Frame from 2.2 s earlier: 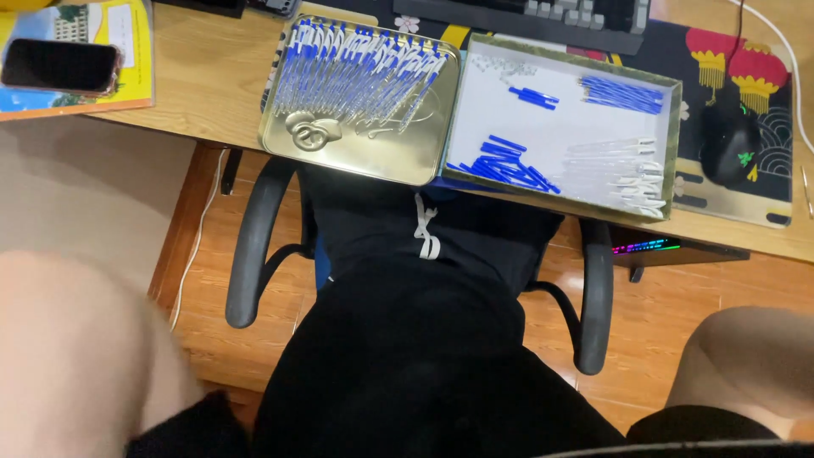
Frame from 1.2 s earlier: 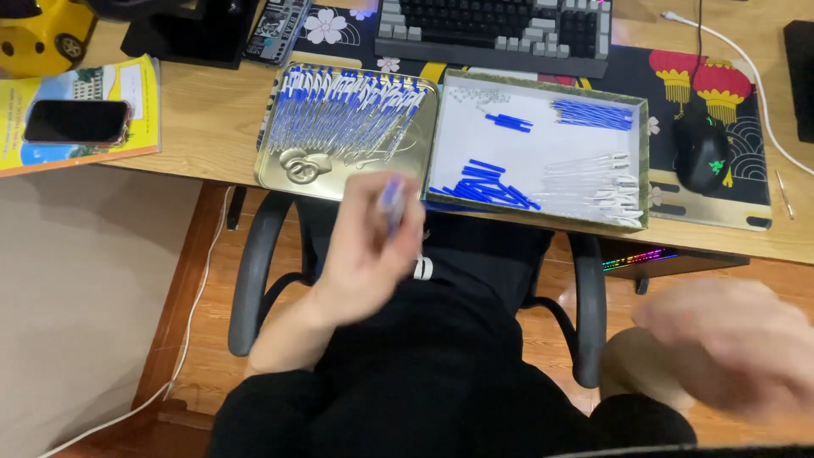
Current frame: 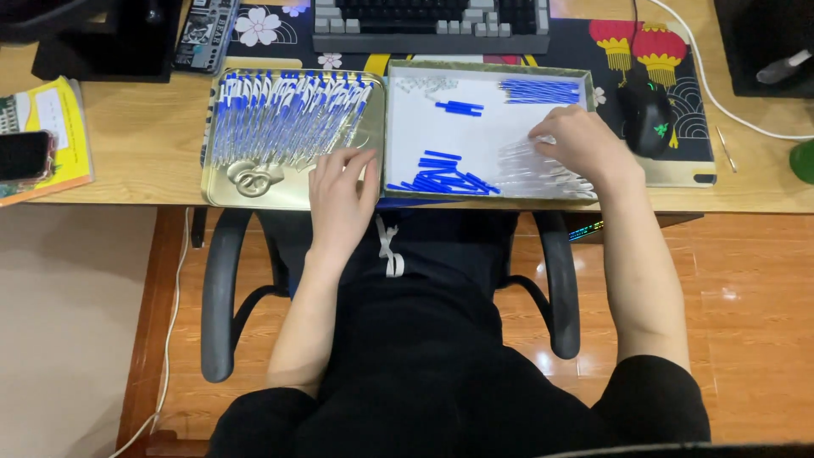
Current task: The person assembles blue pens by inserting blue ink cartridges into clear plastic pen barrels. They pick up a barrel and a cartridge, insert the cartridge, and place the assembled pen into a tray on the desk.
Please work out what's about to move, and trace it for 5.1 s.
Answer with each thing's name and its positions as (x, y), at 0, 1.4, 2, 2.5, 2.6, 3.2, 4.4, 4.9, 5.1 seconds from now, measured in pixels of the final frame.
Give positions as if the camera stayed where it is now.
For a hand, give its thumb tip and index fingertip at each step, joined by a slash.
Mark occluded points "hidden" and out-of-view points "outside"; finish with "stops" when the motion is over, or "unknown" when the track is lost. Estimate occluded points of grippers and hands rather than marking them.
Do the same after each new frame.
clear pen barrel with white clip: hidden (367, 173) (384, 177) (415, 194) (414, 198) (414, 202) (396, 194) stops
thin blue ink cartridge: hidden hidden hidden hidden hidden hidden hidden (586, 116) (576, 144)
left hand: (372, 166)/(376, 157) (375, 175)/(380, 186) (393, 181)/(393, 173) (425, 198)/(428, 186) (431, 201)/(431, 188) (429, 204)/(433, 187) (408, 194)/(413, 174) (411, 193)/(417, 173) (419, 199)/(422, 178)
right hand: (541, 146)/(534, 137) (410, 88)/(403, 85) (423, 85)/(408, 71) (439, 185)/(436, 176) (436, 189)/(433, 179) (442, 193)/(440, 183) (554, 99)/(557, 100) (588, 110)/(580, 100) (564, 143)/(561, 135)

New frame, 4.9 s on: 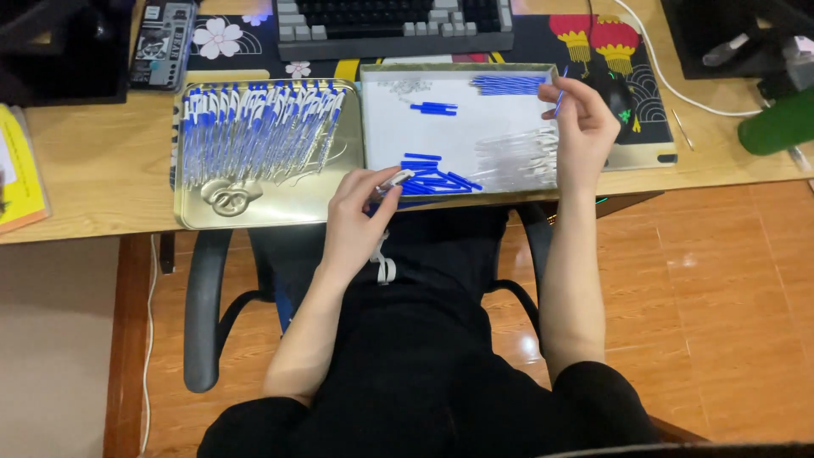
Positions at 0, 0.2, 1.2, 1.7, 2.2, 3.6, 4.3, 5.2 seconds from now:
clear pen barrel with white clip: (384, 188) (387, 193) (391, 198) (381, 190) (379, 191) (338, 169) (345, 172) (374, 188)
thin blue ink cartridge: (560, 99) (553, 127) (433, 183) hidden hidden hidden hidden hidden
left hand: (396, 190)/(399, 169) (404, 195)/(405, 174) (405, 199)/(408, 176) (395, 193)/(396, 172) (393, 192)/(394, 171) (356, 164)/(350, 143) (363, 166)/(357, 147) (391, 190)/(387, 173)
right hand: (561, 94)/(552, 84) (541, 127)/(538, 120) (421, 190)/(421, 179) (682, 226)/(640, 162) (801, 158)/(697, 167) (433, 110)/(427, 103) (427, 124)/(424, 118) (429, 146)/(430, 132)

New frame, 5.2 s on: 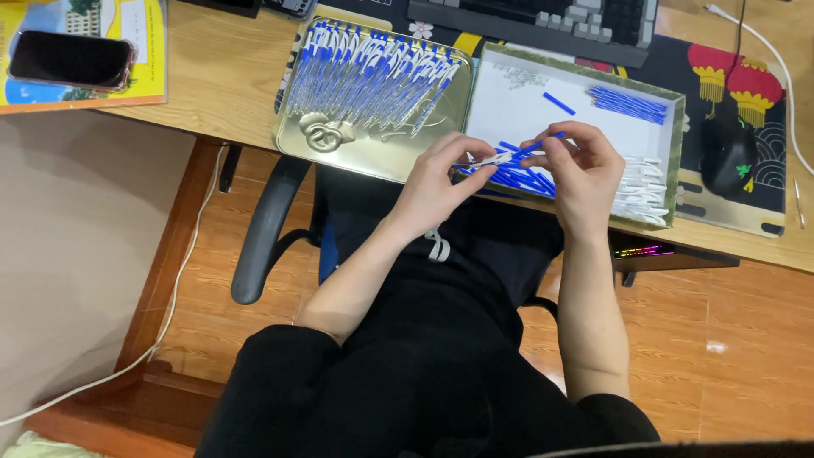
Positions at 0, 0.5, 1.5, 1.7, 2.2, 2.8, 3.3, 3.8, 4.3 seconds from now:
clear pen barrel with white clip: (478, 164) (472, 162) (505, 161) (507, 156) (498, 144) (505, 146) (508, 134) (511, 150) (505, 156)
short blue pen plunger: (539, 144) (526, 146) (539, 162) (551, 161) (539, 152) (542, 146) (547, 132) (548, 151) (543, 154)
left hand: (494, 171)/(496, 153) (491, 167)/(492, 151) (495, 171)/(509, 136) (495, 162)/(503, 135) (483, 149)/(489, 138) (489, 149)/(500, 138) (489, 139)/(492, 113) (502, 154)/(509, 131) (494, 162)/(504, 141)
right hand: (545, 139)/(551, 126) (532, 143)/(537, 133) (536, 163)/(534, 144) (551, 160)/(552, 149) (529, 182)/(532, 147) (519, 202)/(507, 181) (539, 181)/(566, 134) (560, 176)/(572, 135) (579, 170)/(548, 203)

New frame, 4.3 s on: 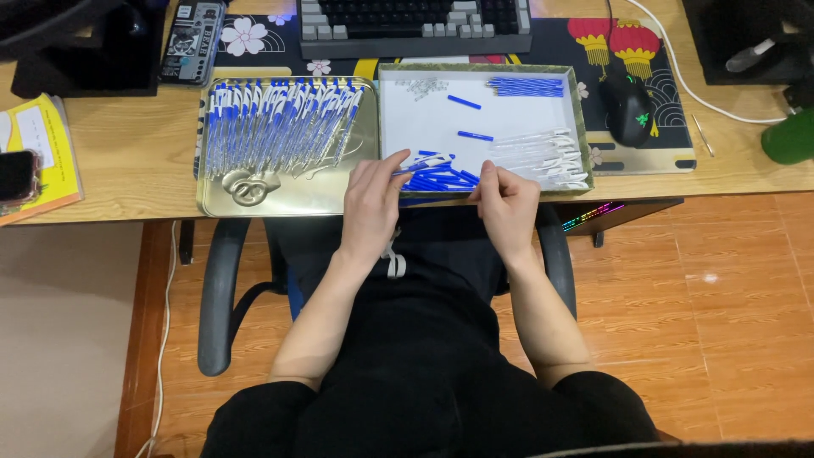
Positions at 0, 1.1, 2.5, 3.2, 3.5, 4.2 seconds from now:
clear pen barrel with white clip: (411, 168) (418, 171) hidden (351, 122) stops
clear pen barrel with white clip: hidden hidden hidden (522, 124) (401, 171) (360, 169)
left hand: (408, 175)/(410, 154) (415, 179)/(419, 164) (369, 131)/(369, 134) (387, 144)/(399, 150) (397, 143)/(416, 168) (358, 149)/(376, 163)
right hand: (486, 162)/(470, 199) (541, 154)/(521, 137) (523, 139)/(519, 133) (518, 134)/(520, 124) (396, 189)/(396, 184) (434, 94)/(436, 90)

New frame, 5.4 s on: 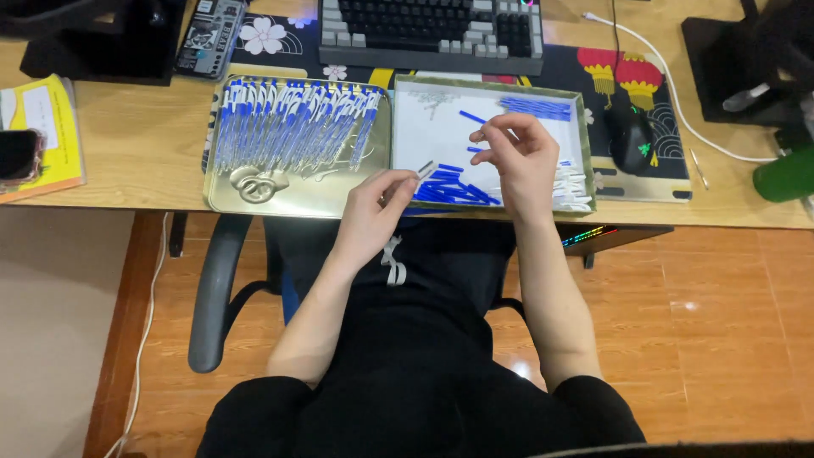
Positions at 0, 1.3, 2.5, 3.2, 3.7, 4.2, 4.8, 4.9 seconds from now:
clear pen barrel with white clip: (407, 187) (410, 176) (417, 174) (422, 183) (421, 182) (412, 177) stops
thin blue ink cartridge: hidden hidden (556, 104) (521, 141) (500, 146) hidden hidden hidden
right hand: (487, 129)/(491, 123) (480, 114)/(483, 109) (566, 112)/(547, 102) (523, 141)/(521, 130) (485, 152)/(482, 146) (492, 146)/(486, 140) (487, 145)/(486, 143) (487, 151)/(484, 145)

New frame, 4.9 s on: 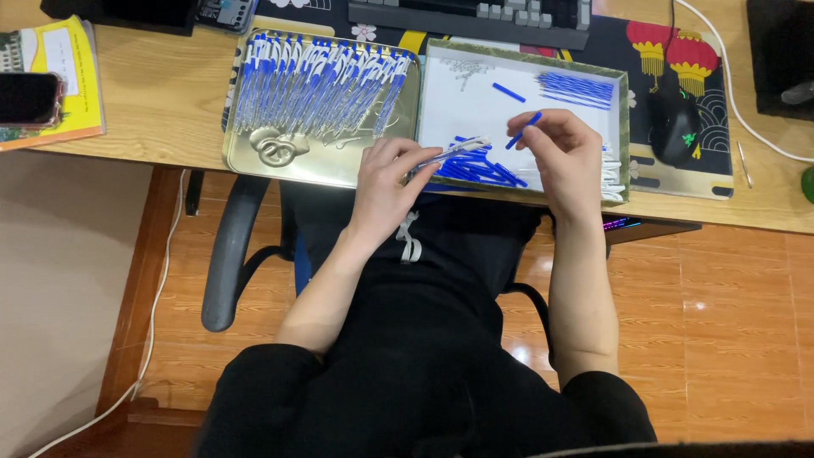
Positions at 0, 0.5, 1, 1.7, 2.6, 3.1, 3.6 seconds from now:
short blue pen plunger: (523, 130) (519, 134) (517, 138) (502, 145) hidden hidden hidden
clear pen barrel with white clip: (443, 154) (447, 157) (450, 158) (448, 154) (445, 164) (420, 140) (421, 143)
left hand: (436, 164)/(441, 152) (437, 167)/(441, 155) (436, 167)/(441, 156) (428, 160)/(437, 150) (425, 171)/(445, 158) (403, 153)/(421, 132) (401, 154)/(417, 137)
right hand: (523, 128)/(521, 122) (526, 132)/(525, 125) (520, 135)/(520, 130) (495, 150)/(495, 141) (458, 155)/(466, 112) (506, 160)/(482, 153) (472, 174)/(459, 152)

